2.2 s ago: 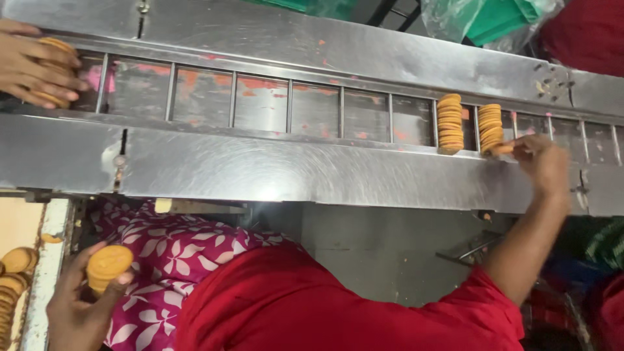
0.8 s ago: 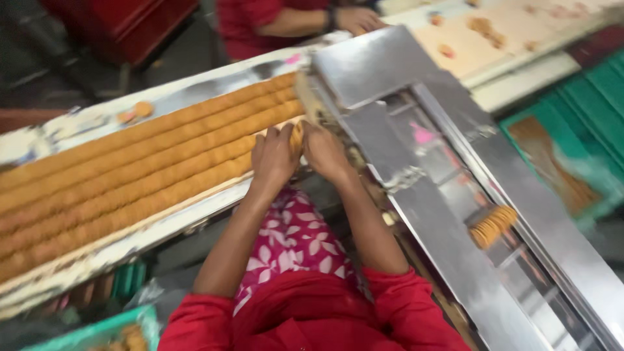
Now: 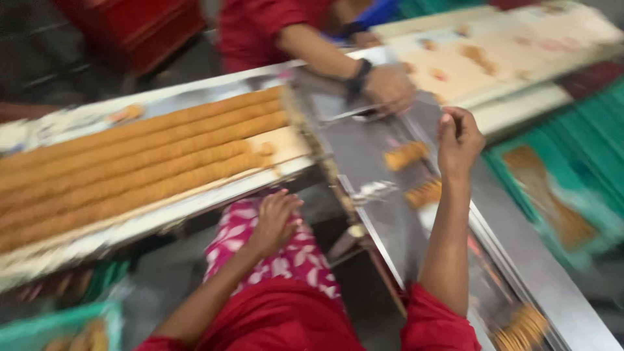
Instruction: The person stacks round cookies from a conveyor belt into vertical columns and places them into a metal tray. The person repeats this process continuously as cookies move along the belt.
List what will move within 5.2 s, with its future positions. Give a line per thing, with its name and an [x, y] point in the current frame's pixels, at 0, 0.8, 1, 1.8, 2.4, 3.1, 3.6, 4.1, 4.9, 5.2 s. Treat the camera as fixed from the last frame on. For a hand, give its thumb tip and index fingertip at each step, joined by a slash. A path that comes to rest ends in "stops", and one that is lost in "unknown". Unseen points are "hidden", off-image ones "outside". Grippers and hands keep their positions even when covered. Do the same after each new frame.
long row of round cookies: hidden [193, 171] [194, 164] [98, 249] outside outside outside hidden hidden hidden
small bunch of round cookies: hidden hidden hidden hidden hidden hidden [148, 224] [237, 162] [281, 148] [258, 139]
left hand: [301, 220]/[302, 199] [179, 196]/[172, 180] [190, 186]/[185, 170] [131, 273]/[101, 259] outside outside [146, 240]/[138, 222] [235, 166]/[234, 152] [259, 144]/[269, 123] [225, 153]/[225, 126]
right hand: [438, 119]/[437, 116] [235, 184]/[232, 159] [231, 178]/[227, 157] [156, 238]/[129, 225] outside [185, 236]/[175, 222] [255, 161]/[260, 141] [268, 154]/[269, 136] [279, 143]/[283, 139] [259, 141]/[265, 130]

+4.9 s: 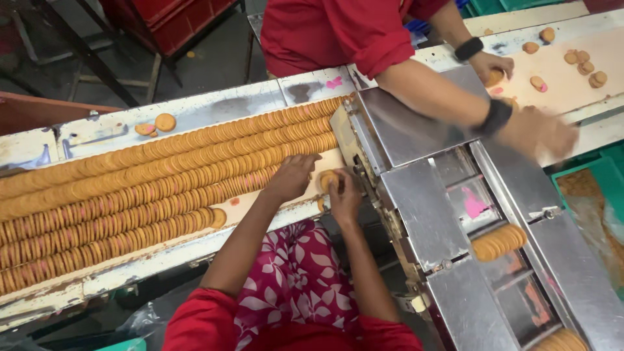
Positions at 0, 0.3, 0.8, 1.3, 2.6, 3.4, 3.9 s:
small bunch of round cookies: [330, 181] [308, 174] hidden hidden hidden hidden hidden
stack of round cookies: hidden [270, 174] [287, 185] [293, 190] [493, 230] [546, 312] hidden
stack of round cookies: hidden hidden [319, 179] [328, 187] [523, 282] hidden hidden
stack of round cookies: hidden hidden hidden hidden hidden [276, 157] [255, 154]
stack of round cookies: hidden hidden hidden hidden hidden [323, 146] [297, 143]
left hand: [307, 179]/[322, 155] [271, 191]/[273, 161] [290, 204]/[283, 177] [304, 198]/[300, 176] [482, 253]/[486, 219] [184, 193]/[178, 182] [252, 157]/[252, 148]
right hand: [328, 177]/[332, 171] [310, 177]/[316, 163] [317, 200]/[316, 173] [313, 201]/[313, 178] [554, 275]/[554, 241] [342, 143]/[341, 131] [317, 146]/[310, 131]

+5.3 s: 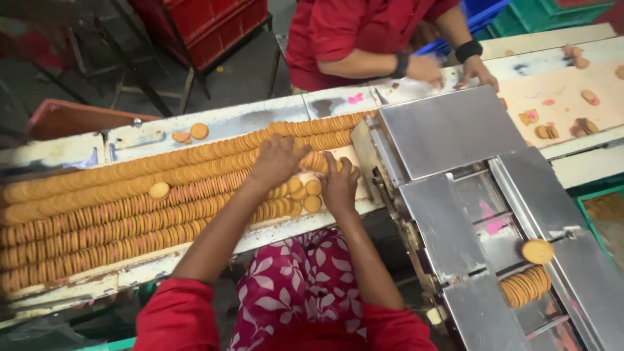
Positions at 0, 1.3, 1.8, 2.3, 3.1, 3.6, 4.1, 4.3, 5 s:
stack of round cookies: [293, 159] outside outside outside hidden hidden hidden hidden hidden
stack of round cookies: [325, 163] outside outside outside hidden hidden hidden hidden hidden
round sandwich cookie: hidden hidden hidden outside [395, 156] stops
stack of round cookies: hidden hidden hidden hidden hidden [283, 207] [274, 215] [278, 213] [291, 214]
left hand: [304, 171]/[309, 146] [569, 318]/[558, 275] outside/[582, 350] outside [336, 211]/[326, 192] [293, 219]/[289, 196] [266, 229]/[265, 213] [286, 225]/[277, 203] [304, 222]/[294, 201]
right hand: [319, 177]/[324, 152] outside/[595, 350] outside outside [349, 197]/[356, 191] [329, 204]/[335, 186] [319, 212]/[324, 184] [321, 210]/[332, 183] [316, 215]/[317, 190]

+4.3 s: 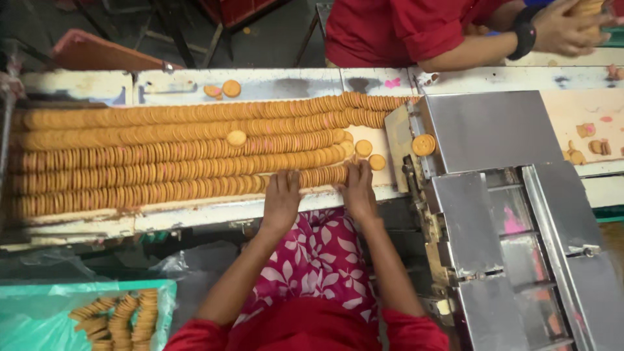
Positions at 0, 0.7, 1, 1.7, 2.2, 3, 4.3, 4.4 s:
stack of round cookies: [295, 179] [308, 182] [313, 174] [511, 211] [551, 234] outside hidden hidden
stack of round cookies: [335, 175] [342, 179] [345, 171] [599, 251] [564, 303] outside hidden hidden
left hand: [303, 192]/[297, 169] [320, 192]/[313, 169] [323, 185]/[322, 161] [519, 231]/[524, 197] [554, 255]/[554, 218] outside [286, 192]/[286, 172] [270, 194]/[269, 173]
right hand: [338, 184]/[353, 159] [333, 187]/[338, 163] [339, 184]/[337, 161] [568, 245]/[600, 218] [558, 328]/[549, 291] outside [304, 179]/[301, 169] [299, 180]/[298, 168]

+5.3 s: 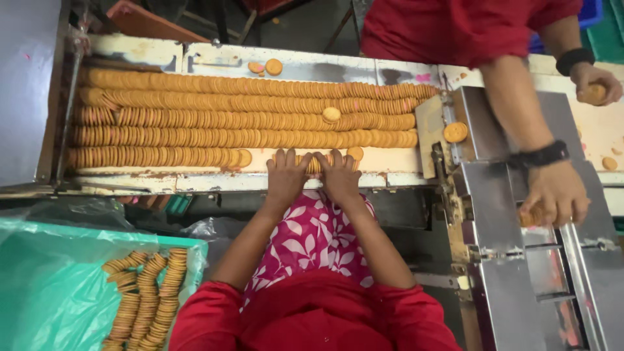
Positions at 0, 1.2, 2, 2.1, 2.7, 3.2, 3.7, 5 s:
stack of round cookies: [297, 165] [600, 240] [591, 301] [591, 301] hidden hidden hidden hidden
stack of round cookies: [329, 164] [571, 311] [571, 311] hidden hidden hidden hidden hidden
stack of round cookies: hidden hidden hidden hidden [355, 131] [319, 126] [356, 142] [570, 268]
stack of round cookies: hidden hidden hidden hidden [393, 134] [358, 131] [389, 145] outside
left hand: [311, 179]/[310, 154] [565, 230]/[564, 198] [374, 181]/[379, 164] [377, 158]/[380, 142] [405, 144]/[404, 128] [318, 137]/[322, 120] [365, 153]/[367, 129] [587, 288]/[581, 254]
right hand: [318, 179]/[318, 156] [613, 313]/[617, 283] [418, 174]/[412, 170] [396, 171]/[394, 164] [401, 180]/[405, 165] [361, 149]/[369, 125] [372, 157]/[376, 133] outside

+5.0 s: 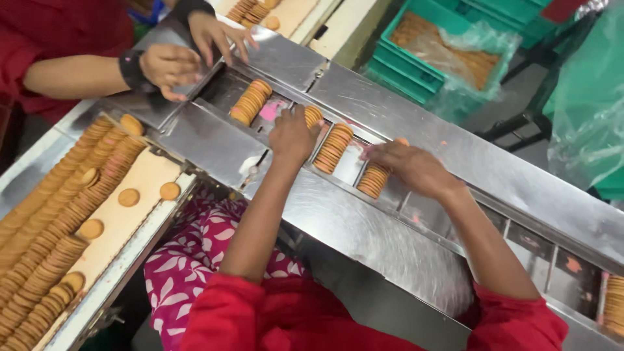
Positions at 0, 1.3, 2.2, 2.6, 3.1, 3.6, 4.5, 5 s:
stack of round cookies: hidden outside [45, 319] [34, 297] [278, 126] [305, 139] hidden hidden
stack of round cookies: hidden [39, 297] [62, 291] [128, 135] [320, 160] [348, 158] hidden hidden
stack of round cookies: hidden hidden hidden hidden hidden hidden [73, 231] [93, 220]
left hand: [323, 123]/[300, 106] outside [79, 308]/[46, 301] [71, 284]/[35, 278] [287, 136]/[273, 114] [295, 191]/[275, 156] [59, 284]/[24, 274] [105, 241]/[69, 229]
right hand: [396, 174]/[367, 155] [91, 269]/[78, 258] [86, 298]/[57, 286] [171, 149]/[139, 120] [339, 166]/[314, 152] [351, 126]/[337, 104] [127, 192]/[117, 175] [119, 223]/[99, 205]

